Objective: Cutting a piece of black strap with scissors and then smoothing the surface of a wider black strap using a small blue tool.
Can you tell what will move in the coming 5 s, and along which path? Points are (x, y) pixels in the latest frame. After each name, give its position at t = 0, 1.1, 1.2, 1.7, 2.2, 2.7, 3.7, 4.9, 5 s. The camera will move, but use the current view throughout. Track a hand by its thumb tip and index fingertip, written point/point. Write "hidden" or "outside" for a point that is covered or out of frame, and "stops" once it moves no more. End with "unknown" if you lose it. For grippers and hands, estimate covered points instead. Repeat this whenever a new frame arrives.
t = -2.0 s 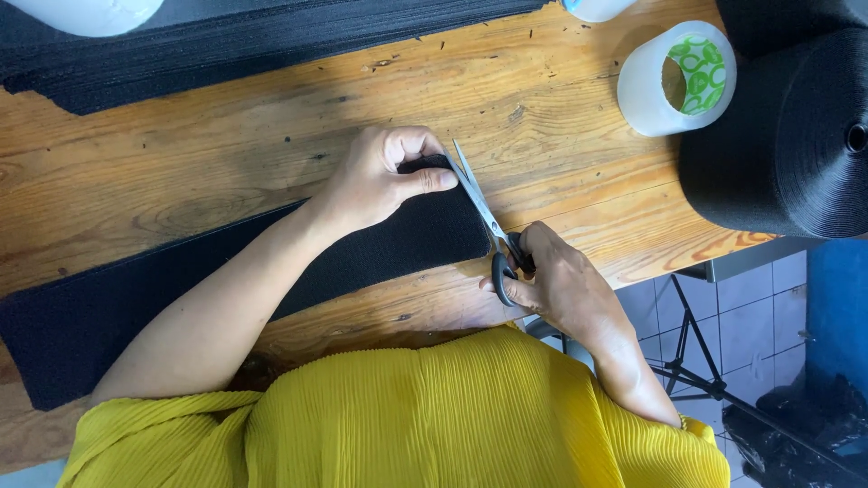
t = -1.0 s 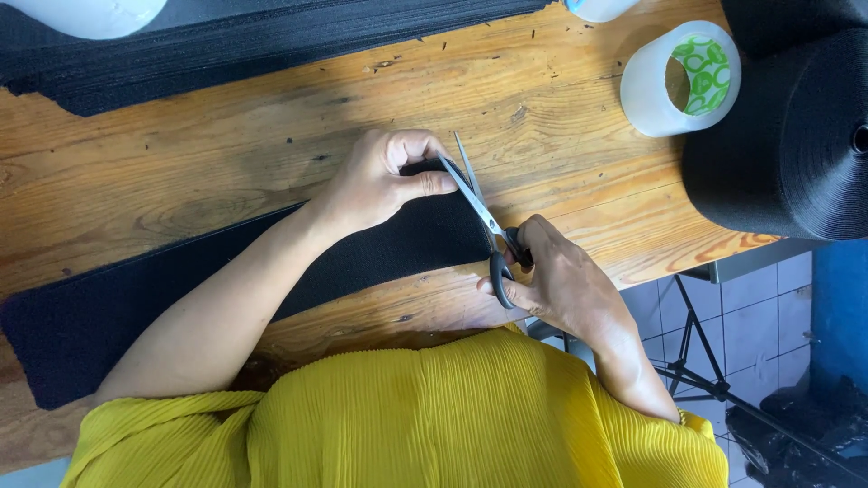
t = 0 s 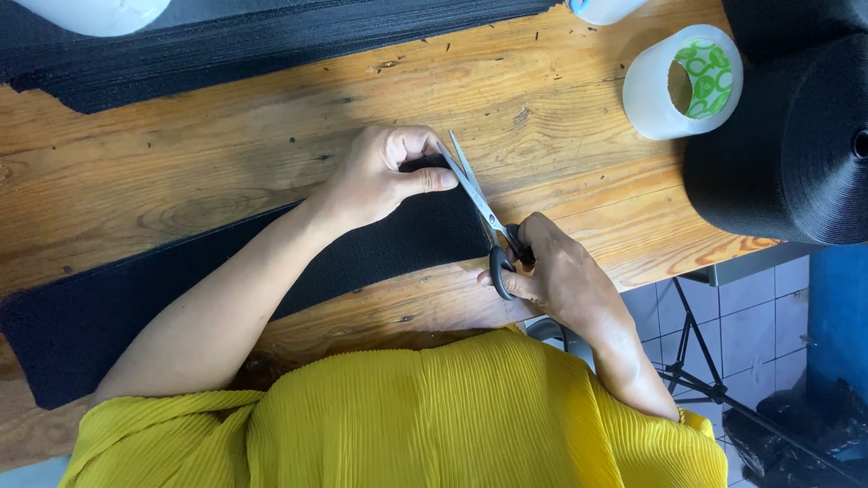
black-handled scissors: (492, 222) (465, 173) (465, 172) (464, 168) (466, 165) (473, 173) (471, 174) (464, 154) (463, 151)
black strap with logo cutout: (278, 264) (251, 256) (252, 257) (251, 259) (247, 261) stops
left hand: (463, 178)/(458, 178) (423, 128)/(417, 129) (423, 127)/(417, 128) (422, 127)/(418, 127) (429, 133)/(424, 131) (424, 134)/(422, 128) (428, 141)/(428, 134) (424, 129)/(422, 128) (421, 128)/(420, 124)
right hand: (494, 275)/(517, 256) (463, 228)/(490, 204) (461, 227)/(490, 204) (464, 221)/(489, 199) (475, 212)/(493, 191) (470, 232)/(497, 195) (465, 232)/(498, 203) (472, 207)/(492, 181) (471, 205)/(491, 179)

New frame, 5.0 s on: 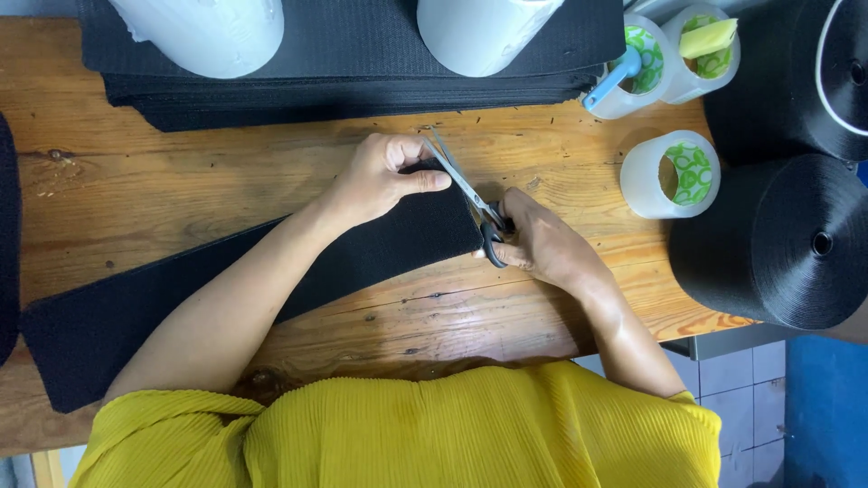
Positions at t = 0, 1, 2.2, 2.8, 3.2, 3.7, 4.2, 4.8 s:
black-handled scissors: (481, 205) (486, 211) (497, 211) (490, 215) (486, 210) (507, 186) (528, 193) (579, 260)
right hand: (484, 252)/(503, 232) (476, 257)/(499, 231) (494, 253)/(510, 231) (492, 264)/(502, 236) (483, 257)/(497, 235) (511, 227)/(526, 202) (546, 234)/(567, 192) (465, 201)/(464, 185)

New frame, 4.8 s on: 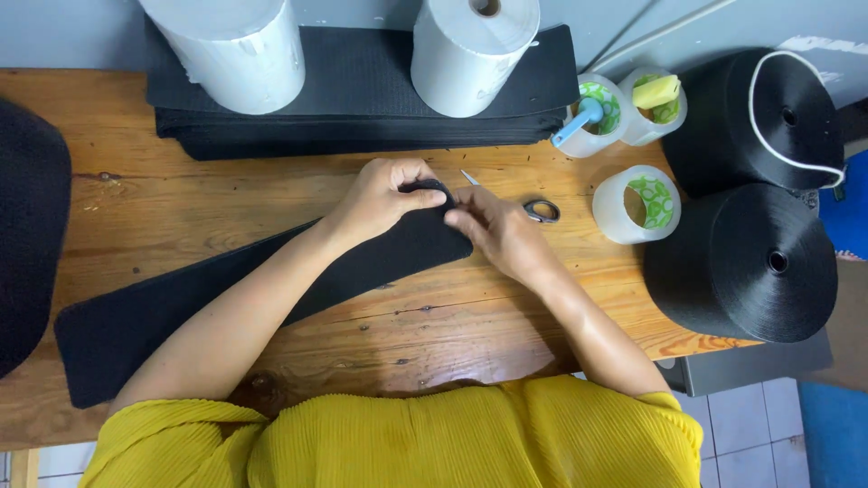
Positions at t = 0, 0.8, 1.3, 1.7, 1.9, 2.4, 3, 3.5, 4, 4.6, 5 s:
black-handled scissors: (532, 207) (532, 207) (532, 207) (532, 207) (495, 218) (499, 189) (529, 205) (529, 205) (529, 205) (423, 209) (466, 245)
small blue brush: (578, 122) (578, 122) (578, 122) (578, 122) (578, 122) (578, 122) (578, 122) (599, 120) (501, 190) (426, 220) (457, 172)
black strap with logo cutout: (294, 282) (309, 293) (318, 248) (301, 259) (302, 266) (292, 281) (277, 248) (268, 234) (273, 251) (238, 299) (244, 254)
plain black strap: hidden hidden hidden hidden hidden hidden hidden hidden hidden (386, 278) (394, 197)
left hand: (447, 194)/(444, 194) (438, 150)/(445, 183) (342, 221)/(339, 197) (346, 235)/(347, 213) (348, 250)/(353, 224) (339, 271)/(349, 242) (234, 224)/(247, 200) (208, 209)/(226, 193) (233, 226)/(245, 207) (206, 265)/(225, 243) (180, 224)/(205, 192)
right hand: (454, 218)/(453, 205) (463, 206)/(464, 205) (505, 175)/(501, 181) (507, 206)/(506, 194) (498, 230)/(501, 192) (511, 204)/(509, 179) (556, 142)/(558, 148) (575, 138)/(598, 126) (505, 203)/(532, 190) (456, 231)/(460, 220) (480, 189)/(472, 173)

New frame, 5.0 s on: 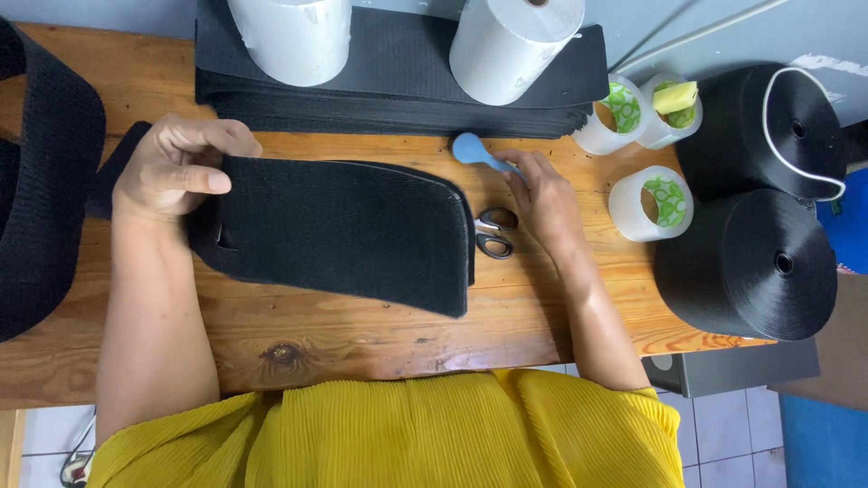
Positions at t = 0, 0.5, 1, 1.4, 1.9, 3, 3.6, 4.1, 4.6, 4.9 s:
black-handled scissors: (486, 229) (486, 229) (486, 229) (486, 229) (486, 229) (486, 229) (486, 229) (539, 186) (616, 187) (616, 187)
small blue brush: (484, 156) (581, 178) (574, 226) (598, 146) (518, 202) hidden (553, 173) (506, 222) (495, 231) (606, 213)
black strap with logo cutout: (278, 221) (285, 215) (287, 213) (288, 213) (287, 205) (275, 200) (281, 200) (302, 212) (301, 197) (297, 197)
plain black strap: (427, 175) (428, 161) (427, 160) (430, 163) (432, 145) (417, 129) (416, 129) (437, 165) hidden hidden
left hand: (220, 186)/(244, 156) (240, 182)/(263, 161) (244, 183)/(267, 161) (247, 181)/(267, 165) (236, 172)/(258, 153) (212, 167)/(239, 146) (222, 169)/(246, 150) (281, 182)/(292, 171) (255, 166)/(275, 148) (245, 165)/(270, 143)
right hand: (507, 174)/(500, 157) (608, 190)/(596, 184) (605, 217)/(594, 223) (614, 169)/(612, 157) (534, 216)/(533, 207) (474, 221)/(464, 206) (561, 203)/(567, 210) (514, 236)/(505, 219) (492, 238)/(487, 219) (619, 233)/(621, 222)

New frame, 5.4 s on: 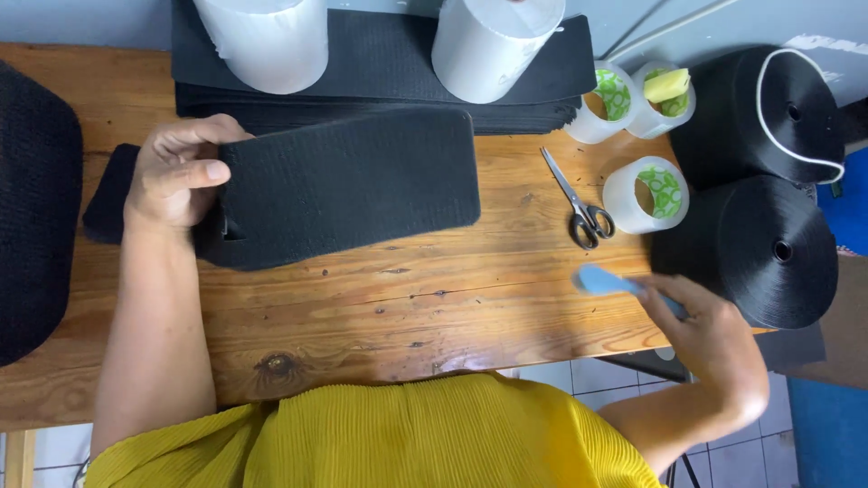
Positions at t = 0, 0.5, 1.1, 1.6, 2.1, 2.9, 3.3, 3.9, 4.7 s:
small blue brush: (617, 285) (451, 223) (513, 156) (515, 155) (552, 158) (641, 159) (633, 145) (602, 149) (530, 155)
black strap with logo cutout: (279, 198) (291, 195) (312, 223) (315, 211) (298, 179) (398, 174) stops
plain black strap: hidden hidden hidden (314, 249) (372, 227) (439, 254) (447, 252) (391, 229) (349, 210)
left hand: (220, 173)/(241, 149) (230, 168)/(250, 147) (338, 196)/(342, 175) (349, 183)/(351, 165) (307, 133)/(304, 115) (415, 259)/(411, 225) (414, 320)/(454, 249) (354, 212)/(361, 193) (342, 186)/(341, 166)
right hand: (641, 297)/(633, 283) (479, 229)/(475, 235) (505, 179)/(507, 178) (503, 184)/(518, 179) (547, 179)/(556, 174) (604, 186)/(632, 186) (604, 173)/(625, 179) (560, 177)/(590, 173) (521, 171)/(541, 175)

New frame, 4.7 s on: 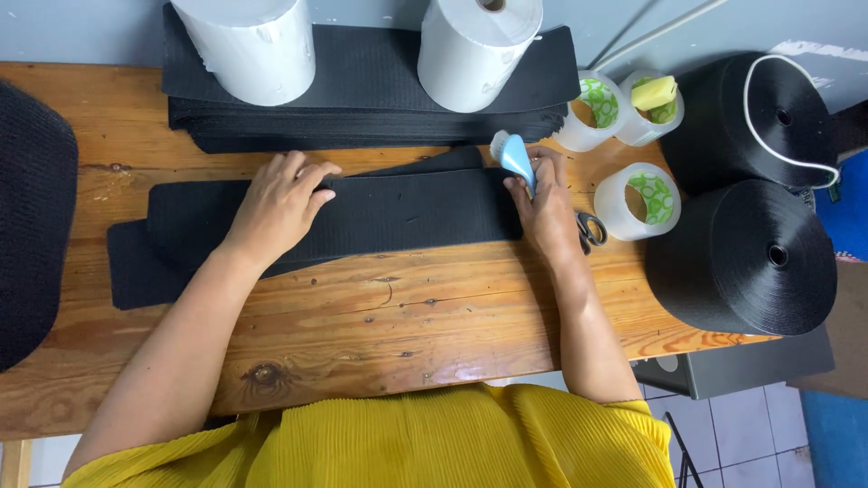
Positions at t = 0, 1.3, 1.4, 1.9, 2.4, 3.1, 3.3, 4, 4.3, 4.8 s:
small blue brush: (518, 161) (510, 166) (508, 165) (485, 165) (522, 166) (513, 165) (514, 160) (547, 156) (551, 159) (463, 192)
plain black strap: (339, 217) (291, 234) (283, 239) (280, 237) (323, 230) (322, 222) (326, 218) (359, 232) (367, 223) (342, 231)
left hand: (331, 194)/(331, 174) (295, 209)/(299, 192) (283, 211)/(295, 197) (282, 208)/(289, 199) (305, 210)/(312, 194) (317, 199)/(323, 180) (316, 199)/(322, 180) (227, 240)/(191, 192) (371, 284)/(367, 196) (358, 279)/(363, 215)
right hand: (510, 177)/(529, 181) (488, 192)/(505, 184) (488, 189)/(511, 185) (460, 195)/(484, 187) (508, 206)/(530, 194) (502, 186)/(515, 187) (508, 187)/(514, 183) (521, 192)/(548, 183) (528, 178)/(554, 181) (474, 200)/(476, 180)

